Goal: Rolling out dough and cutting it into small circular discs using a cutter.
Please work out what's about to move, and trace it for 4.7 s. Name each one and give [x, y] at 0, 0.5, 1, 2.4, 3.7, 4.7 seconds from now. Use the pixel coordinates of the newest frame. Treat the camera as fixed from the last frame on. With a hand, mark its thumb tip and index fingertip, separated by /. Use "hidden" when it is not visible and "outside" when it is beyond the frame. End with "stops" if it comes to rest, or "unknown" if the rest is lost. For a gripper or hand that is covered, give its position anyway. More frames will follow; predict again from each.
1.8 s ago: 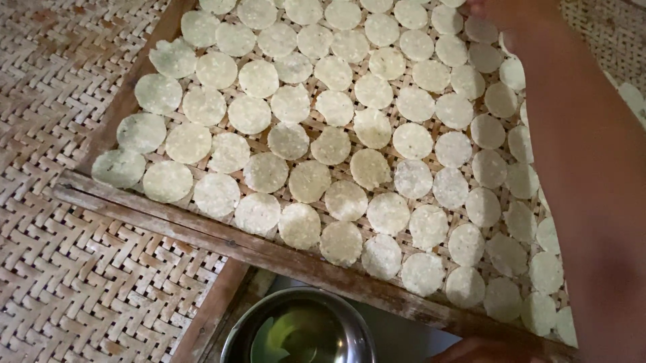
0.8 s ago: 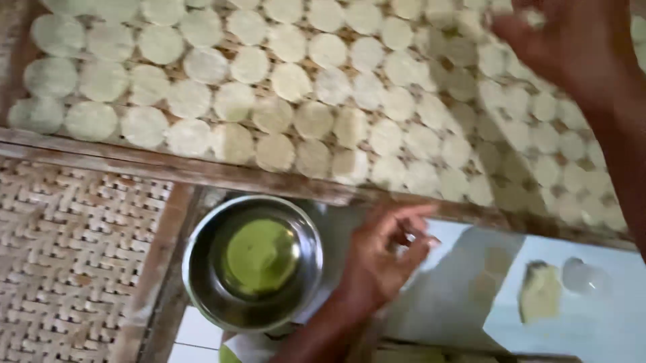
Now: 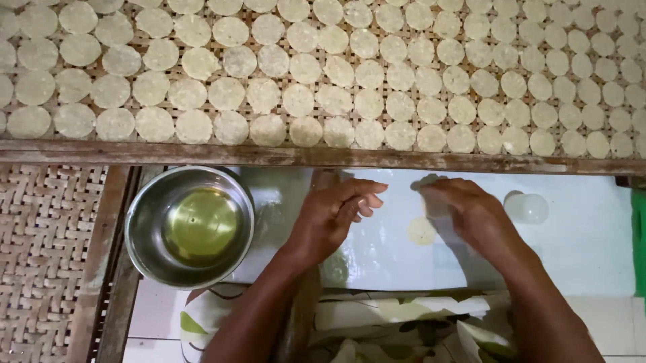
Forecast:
thin round dough disc: [429, 206] [430, 208] [431, 209] [442, 197] [383, 193] [418, 204]
left hand: [362, 198]/[379, 189] [365, 206]/[392, 196] [369, 210]/[393, 199] [387, 225]/[398, 196] [372, 204]/[366, 173] [387, 216]/[402, 197]
right hand: [445, 203]/[425, 186] [435, 204]/[424, 195] [440, 206]/[424, 196] [459, 209]/[457, 196] [431, 228]/[425, 191] [442, 210]/[441, 169]

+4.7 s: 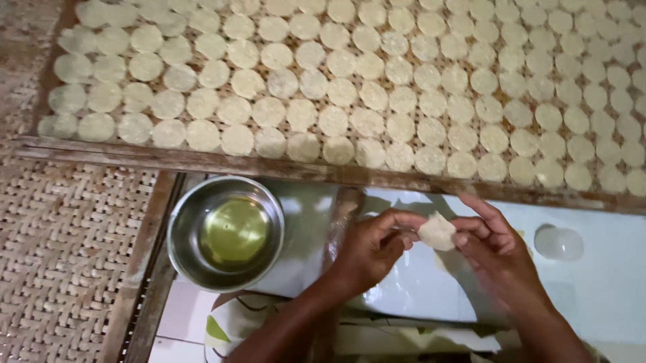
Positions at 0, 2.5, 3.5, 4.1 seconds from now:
thin round dough disc: [449, 261] [449, 261] [449, 261] [435, 249]
left hand: [404, 242]/[420, 224] [356, 188]/[367, 170] [383, 215]/[396, 194] [390, 224]/[400, 204]
right hand: [462, 240]/[462, 199] [436, 33]/[430, 31] [444, 244]/[425, 216] [443, 254]/[436, 238]

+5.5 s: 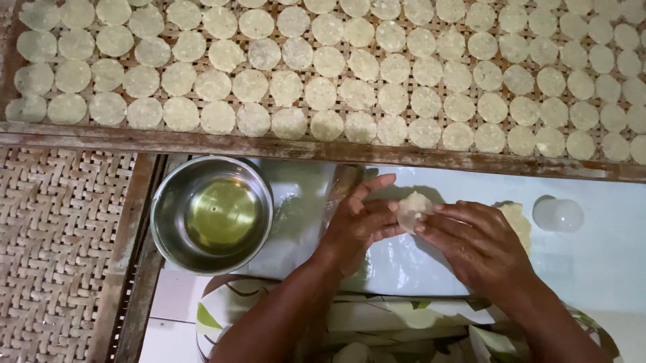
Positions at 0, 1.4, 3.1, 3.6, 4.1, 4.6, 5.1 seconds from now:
thin round dough disc: [414, 212] [429, 212] hidden hidden hidden hidden hidden
left hand: [394, 210]/[394, 181] [410, 224]/[422, 199] unknown
right hand: [433, 243]/[421, 227] [454, 223]/[462, 175] outside unknown

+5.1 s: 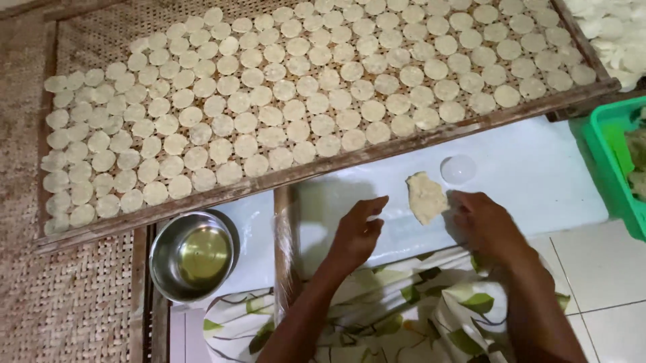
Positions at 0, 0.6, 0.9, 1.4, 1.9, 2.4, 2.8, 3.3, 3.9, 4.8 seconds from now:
lump of pale dough: [426, 198] [433, 217] [412, 213] [404, 202] [401, 207] [398, 211] [394, 202] [404, 207] [389, 201] [401, 222]
left hand: [380, 224]/[384, 200] [427, 207]/[422, 184] [403, 215]/[391, 204] [400, 214]/[390, 200] [397, 218]/[383, 194] [387, 208]/[376, 197] [380, 208]/[377, 200] [390, 215]/[378, 199] [399, 203]/[395, 192] [390, 212]/[381, 198]
right hand: [458, 217]/[455, 196] [448, 217]/[444, 191] [443, 197]/[433, 182] [405, 220]/[406, 183] [404, 219]/[407, 191] [425, 198]/[417, 177] [415, 210]/[415, 180] [416, 208]/[414, 187] [411, 216]/[415, 181] [406, 221]/[402, 189]

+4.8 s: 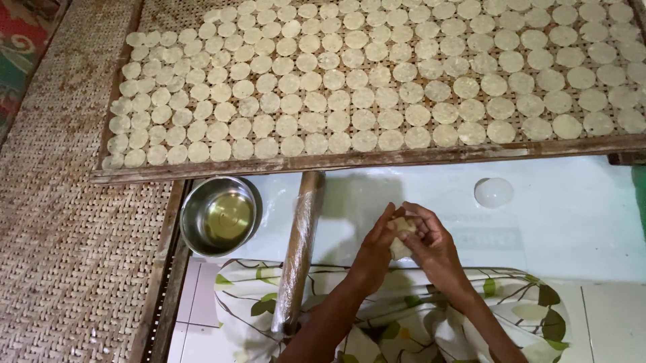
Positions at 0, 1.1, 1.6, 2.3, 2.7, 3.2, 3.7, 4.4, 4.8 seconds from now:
wooden rolling pin wrapped in plastic: [298, 253] [298, 253] [298, 253] [298, 253] [298, 253] [298, 253] [298, 253] [301, 242] [308, 238]
lump of pale dough: [402, 236] [365, 230] [369, 229] [369, 229] [369, 229] [369, 229] [369, 229] [369, 229] [377, 227]
left hand: [389, 223]/[387, 208] [328, 228]/[337, 211] [266, 270]/[253, 260] [240, 260]/[241, 248] [306, 244]/[309, 230] [319, 236]/[325, 223] [301, 249]/[299, 229] [319, 220]/[296, 189] [325, 231]/[302, 200]
right hand: [402, 235]/[406, 203] [355, 216]/[344, 187] [258, 237]/[237, 215] [302, 186]/[305, 181] [394, 197]/[387, 194] [398, 200]/[404, 194] [338, 192]/[338, 184] [384, 200]/[373, 196] [391, 232]/[376, 218]

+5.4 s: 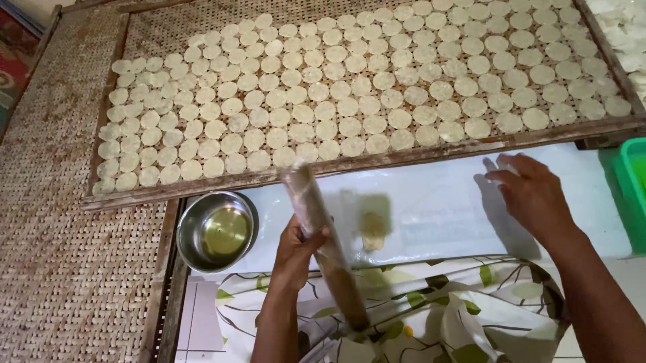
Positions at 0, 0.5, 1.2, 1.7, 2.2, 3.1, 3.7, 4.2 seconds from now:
wooden rolling pin wrapped in plastic: [325, 245] [362, 221] [392, 221] [386, 227] [383, 214] [384, 210] [383, 221] [363, 272]
lump of pale dough: [372, 231] [372, 231] [372, 231] [372, 231] [372, 231] [372, 231] [372, 231] [373, 213]
left hand: [327, 234]/[323, 214] [347, 220]/[328, 209] [364, 208]/[349, 207] [344, 216]/[344, 213] [339, 200]/[341, 194] [361, 225]/[353, 193] [339, 227]/[348, 209] [307, 269]/[326, 249]
right hand: [501, 190]/[489, 177] [382, 240]/[368, 197] [400, 226]/[387, 205] [382, 225]/[377, 205] [382, 189]/[385, 190] [385, 216]/[384, 183] [392, 240]/[377, 209] [373, 200]/[367, 187]

